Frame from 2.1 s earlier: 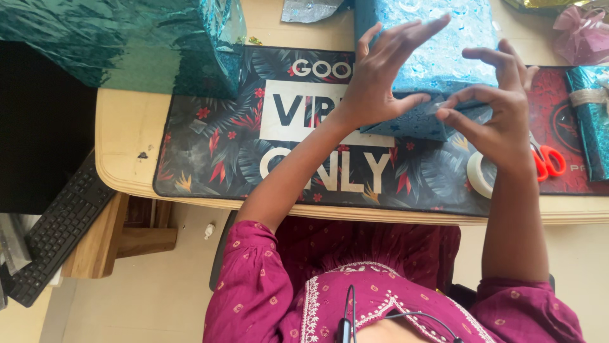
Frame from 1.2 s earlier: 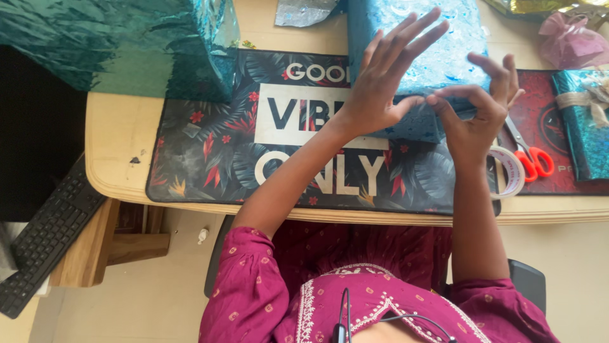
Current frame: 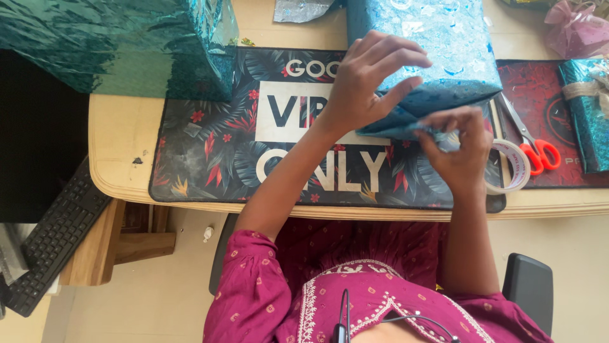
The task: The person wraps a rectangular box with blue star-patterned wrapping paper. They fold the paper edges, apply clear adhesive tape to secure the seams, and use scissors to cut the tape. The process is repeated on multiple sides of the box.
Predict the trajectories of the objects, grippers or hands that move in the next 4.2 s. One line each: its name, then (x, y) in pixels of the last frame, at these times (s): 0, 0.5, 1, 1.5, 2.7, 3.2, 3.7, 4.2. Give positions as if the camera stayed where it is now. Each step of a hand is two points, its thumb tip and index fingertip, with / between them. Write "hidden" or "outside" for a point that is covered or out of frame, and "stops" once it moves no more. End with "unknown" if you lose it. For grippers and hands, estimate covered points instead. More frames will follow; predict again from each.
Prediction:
left hand: (423, 85)/(425, 70) (432, 80)/(447, 44) (419, 106)/(412, 86) (413, 81)/(407, 34) (417, 89)/(435, 52) (417, 89)/(441, 34) (423, 93)/(441, 42) (435, 104)/(456, 46)
right hand: (420, 129)/(448, 119) (425, 124)/(443, 120) (426, 96)/(453, 89) (424, 94)/(464, 78) (463, 86)/(488, 67) (428, 107)/(444, 99) (436, 99)/(453, 90) (454, 84)/(461, 75)

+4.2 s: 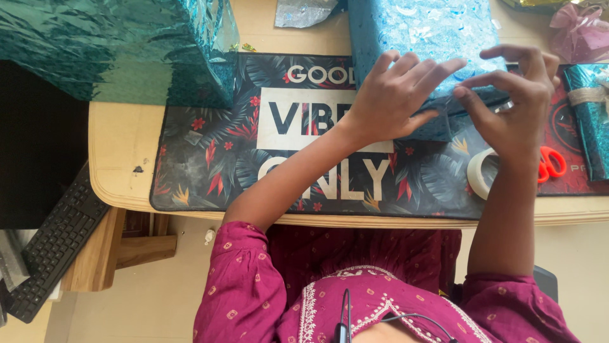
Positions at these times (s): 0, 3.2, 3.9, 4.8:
box wrapped in blue star-patterned paper: (426, 59) (442, 69) (433, 60) (427, 67)
left hand: (440, 115)/(463, 59) outside (347, 114)/(326, 86) (366, 120)/(366, 114)
right hand: (460, 95)/(468, 87) (497, 131)/(511, 123) (562, 49)/(565, 27) (388, 145)/(397, 138)

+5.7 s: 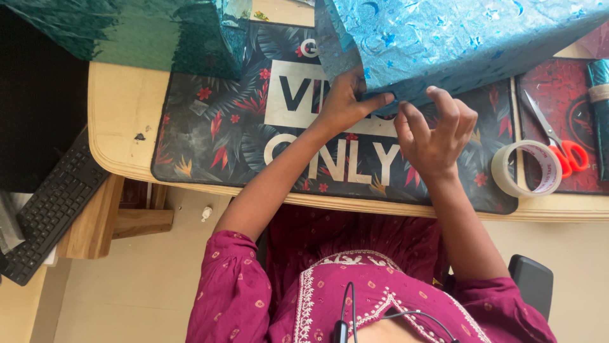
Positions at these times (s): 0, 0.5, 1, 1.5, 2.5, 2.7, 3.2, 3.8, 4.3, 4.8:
box wrapped in blue star-patterned paper: (452, 40) (452, 37) (453, 35) (453, 36) (458, 56) (443, 69) (435, 70) (431, 67) (430, 64) (434, 61)
left hand: (390, 97)/(388, 73) (393, 98)/(389, 77) (325, 50)/(343, 46) outside (359, 86)/(387, 47) (403, 167)/(376, 80) (399, 142)/(416, 125) (392, 148)/(389, 147) (415, 158)/(411, 151) (440, 118)/(457, 108)
right hand: (405, 108)/(407, 106) (418, 100)/(418, 101) (557, 96)/(562, 93) (570, 106)/(562, 93) (557, 74)/(518, 55) (577, 88)/(505, 53) (445, 156)/(464, 129) (424, 142)/(422, 140) (424, 140)/(422, 127) (415, 152)/(418, 153)

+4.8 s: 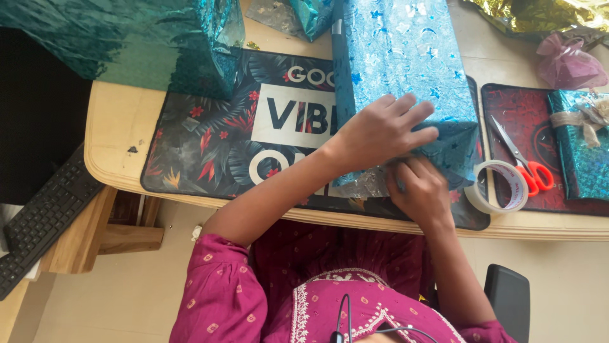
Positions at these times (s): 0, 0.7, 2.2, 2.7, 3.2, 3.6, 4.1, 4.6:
box wrapped in blue star-patterned paper: (404, 88) (404, 88) (432, 103) stops
roll of clear tape: (497, 187) (497, 187) (540, 209) (538, 211) (528, 208) (524, 188) (495, 201) (498, 196)
left hand: (411, 137)/(425, 129) (417, 144)/(423, 137) (558, 223)/(543, 196) (525, 216)/(535, 230) (530, 223)/(509, 220) (553, 177)/(547, 178) (547, 188)/(542, 175) (542, 190)/(535, 177)
right hand: (392, 169)/(395, 170) (449, 136)/(467, 136) (537, 248)/(534, 235) (559, 265)/(537, 256) (545, 259)/(525, 250) (510, 244)/(555, 223) (487, 229)/(517, 227) (486, 225)/(518, 224)

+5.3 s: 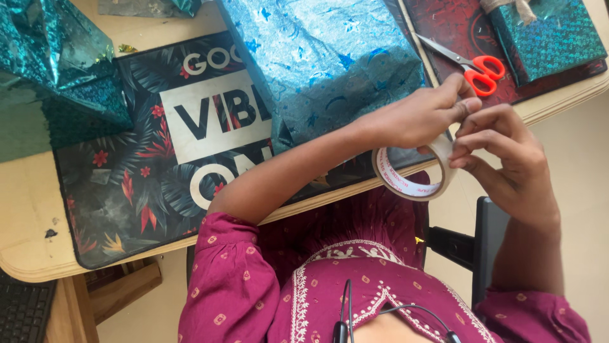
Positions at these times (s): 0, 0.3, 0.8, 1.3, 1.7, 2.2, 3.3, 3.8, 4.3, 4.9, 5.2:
roll of clear tape: (413, 167) (414, 167) (416, 166) (410, 167) (409, 170) (419, 155) (432, 133) (429, 134) (430, 131) stops
orange-handled scissors: (467, 66) (467, 66) (467, 66) (467, 66) (467, 66) (467, 66) (467, 66) (467, 66) (467, 66) (501, 108) (516, 145)
left hand: (476, 102)/(467, 97) (486, 87)/(470, 94) (482, 97)/(477, 94) (481, 94)/(470, 90) (481, 93)/(464, 107) (473, 87)/(466, 120) (460, 140)/(456, 69) (460, 140)/(465, 84) (451, 142)/(468, 115) (443, 144)/(464, 112) (441, 145)/(464, 111)
right hand: (451, 159)/(456, 147) (458, 154)/(454, 150) (466, 161)/(476, 149) (455, 153)/(459, 142) (461, 162)/(455, 151) (461, 145)/(481, 134) (479, 104)/(507, 91) (495, 96)/(516, 74) (517, 61)/(537, 50) (518, 130)/(523, 116) (524, 169)/(524, 147)

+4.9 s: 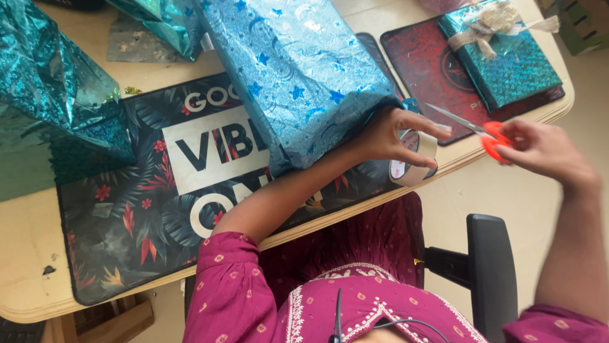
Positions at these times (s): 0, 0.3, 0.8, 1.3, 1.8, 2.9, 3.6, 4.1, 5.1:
box wrapped in blue star-patterned paper: (299, 78) (299, 78) (299, 78) (299, 78) (299, 78) (299, 78) (299, 78) (299, 78) (307, 101)
roll of clear tape: (413, 158) (412, 158) (413, 159) (412, 161) (412, 160) (434, 144) stops
orange-handled scissors: (479, 131) (496, 166) (482, 161) (469, 156) (471, 149) (445, 107) stops
left hand: (429, 168)/(444, 138) (428, 169)/(444, 138) (429, 173)/(448, 139) (430, 174)/(447, 139) (430, 180)/(451, 92) (434, 129)/(413, 64) (438, 157)/(448, 92) (449, 224)/(451, 213) (329, 123)/(329, 120)
right hand: (497, 150)/(500, 137) (507, 186)/(505, 166) (485, 190)/(491, 156) (467, 181)/(499, 159) (481, 164)/(503, 154) (438, 163)/(435, 154) (454, 132)/(465, 114) (492, 138)/(495, 135) (352, 153)/(343, 146)

